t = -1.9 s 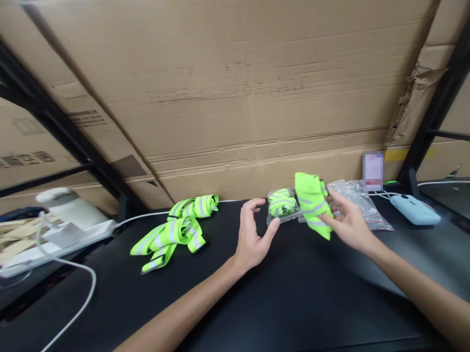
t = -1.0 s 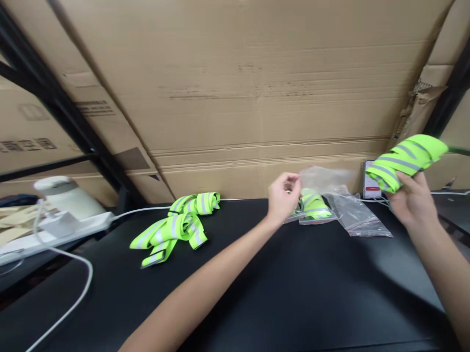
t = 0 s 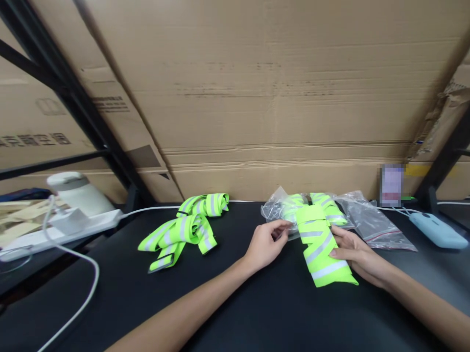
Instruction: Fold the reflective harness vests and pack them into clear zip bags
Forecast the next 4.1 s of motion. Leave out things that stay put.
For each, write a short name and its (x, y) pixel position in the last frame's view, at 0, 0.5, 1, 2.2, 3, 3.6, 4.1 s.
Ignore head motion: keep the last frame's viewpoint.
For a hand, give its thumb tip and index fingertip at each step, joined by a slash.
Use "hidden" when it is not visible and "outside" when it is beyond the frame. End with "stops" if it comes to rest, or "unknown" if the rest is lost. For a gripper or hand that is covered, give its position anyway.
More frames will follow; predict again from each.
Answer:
folded neon reflective harness vest: (322, 246) (323, 253) (320, 257) (319, 259) (321, 263) (321, 264) (317, 258)
clear zip bag: (282, 212) (280, 213) (289, 208) (290, 201) (284, 209) (283, 222) (278, 229)
left hand: (288, 232)/(294, 227) (283, 233)/(296, 227) (292, 235)/(300, 216) (290, 245)/(313, 226) (286, 253)/(317, 234) (305, 256)/(312, 237) (309, 245)/(320, 229)
right hand: (329, 251)/(316, 226) (331, 259)/(314, 230) (327, 265)/(308, 239) (324, 264)/(308, 240) (327, 269)/(308, 247) (329, 266)/(311, 251) (325, 257)/(312, 239)

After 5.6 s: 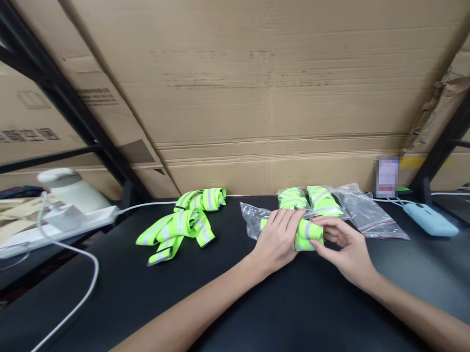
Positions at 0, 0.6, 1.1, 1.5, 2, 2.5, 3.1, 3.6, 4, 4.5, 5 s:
folded neon reflective harness vest: (295, 234) (296, 233) (293, 232) (296, 230) (299, 225) (293, 230) (291, 233) (287, 236) (282, 234) (282, 233) (287, 233)
clear zip bag: (269, 225) (272, 226) (272, 225) (274, 226) (274, 224) (275, 224) (278, 225) (280, 228) (279, 230) (280, 230) (285, 233)
left hand: (303, 234)/(307, 212) (299, 243)/(311, 215) (304, 240)/(303, 216) (300, 240)/(310, 209) (304, 233)/(303, 206) (310, 236)/(310, 208) (297, 235)/(312, 216) (301, 237)/(321, 223) (307, 238)/(324, 224) (309, 244)/(333, 238) (295, 259)/(297, 219)
right hand: (314, 241)/(316, 225) (319, 240)/(317, 231) (310, 252)/(309, 224) (317, 240)/(317, 225) (316, 235)/(322, 219) (310, 248)/(316, 234) (312, 237)/(319, 234) (313, 240)/(311, 247) (311, 244)/(300, 240) (311, 250)/(300, 242) (308, 253)/(293, 250)

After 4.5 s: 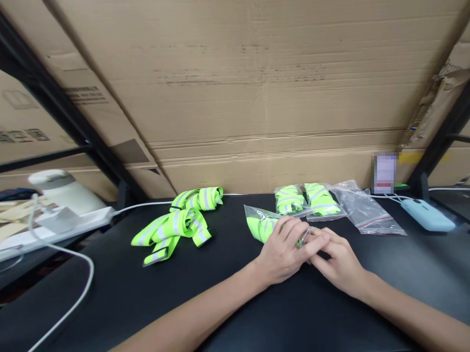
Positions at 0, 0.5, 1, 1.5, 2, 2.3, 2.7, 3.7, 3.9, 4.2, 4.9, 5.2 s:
folded neon reflective harness vest: (278, 232) (284, 232) (273, 219) (269, 216) (276, 223) (288, 213) (289, 211) (299, 202) (301, 202) (297, 202) (294, 203) (293, 203)
clear zip bag: (275, 229) (282, 232) (273, 219) (267, 216) (276, 223) (288, 214) (288, 213) (299, 204) (301, 204) (297, 204) (294, 207) (294, 207)
left hand: (305, 243)/(329, 236) (292, 258)/(293, 217) (269, 237)/(277, 211) (277, 239)/(282, 217) (274, 238)/(284, 239) (276, 225)/(277, 222) (278, 231)/(284, 231) (291, 219)/(294, 208) (290, 220)/(297, 212) (291, 223)/(303, 215) (284, 222)/(290, 218) (280, 229)/(289, 216)
right hand: (308, 248)/(296, 241) (305, 251)/(290, 248) (302, 238)/(284, 236) (295, 235)/(287, 213) (294, 249)/(283, 226) (300, 235)/(292, 219) (301, 229)/(305, 228) (316, 216)/(319, 223) (318, 217)/(321, 218) (317, 213)/(319, 212) (310, 225)/(313, 214) (319, 218)/(314, 213)

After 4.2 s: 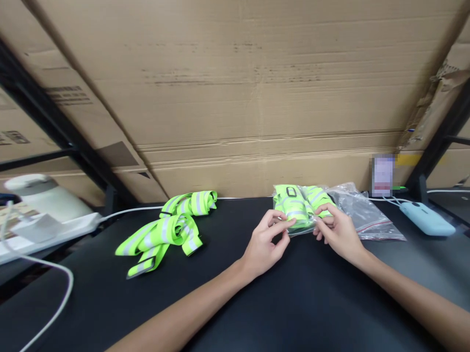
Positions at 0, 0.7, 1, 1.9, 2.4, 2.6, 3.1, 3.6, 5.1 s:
folded neon reflective harness vest: (293, 207) (289, 209) (289, 210) (289, 212) (290, 211) (289, 212) (290, 217) (288, 215) (280, 223)
clear zip bag: (293, 210) (289, 213) (289, 214) (289, 215) (290, 213) (290, 215) (291, 219) (288, 217) (280, 226)
left hand: (287, 231)/(299, 222) (279, 230)/(286, 226) (275, 238)/(284, 224) (278, 240)/(285, 236) (274, 232)/(275, 235) (275, 235)/(280, 233) (289, 251)/(291, 246) (280, 238)/(287, 235) (284, 248)/(289, 245)
right hand: (314, 219)/(316, 218) (306, 232)/(310, 221) (316, 225)/(310, 220) (320, 227)/(311, 225) (324, 224)/(314, 223) (321, 224)/(312, 222) (322, 223)/(314, 223) (317, 228)/(311, 215) (308, 240)/(302, 239)

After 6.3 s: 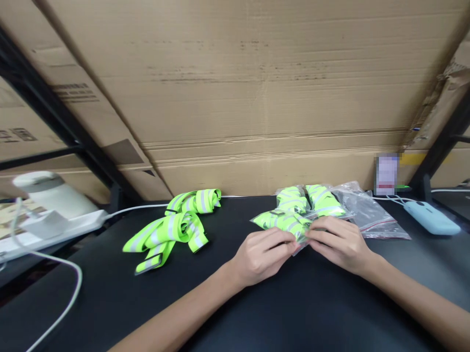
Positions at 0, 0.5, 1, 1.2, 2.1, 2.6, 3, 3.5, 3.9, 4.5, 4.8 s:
right hand: (312, 239)/(309, 238) (313, 241)/(306, 242) (309, 243)/(303, 245) (311, 242)/(305, 243) (310, 244)/(306, 247) (309, 243)/(304, 243) (309, 244)/(305, 246) (312, 243)/(306, 246) (311, 242)/(308, 246) (312, 238)/(308, 241) (313, 239)/(307, 241)

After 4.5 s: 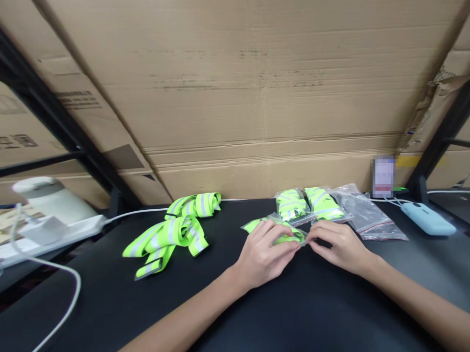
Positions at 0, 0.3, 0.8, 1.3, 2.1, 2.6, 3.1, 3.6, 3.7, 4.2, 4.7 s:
left hand: (297, 244)/(299, 245) (297, 246)/(299, 246) (298, 246)/(301, 247) (296, 244)/(300, 245) (296, 246)/(298, 246) (296, 246)/(293, 243) (297, 249)/(289, 252) (300, 255)/(298, 259) (300, 255)/(298, 259) (299, 252)/(299, 251) (298, 252)/(295, 256)

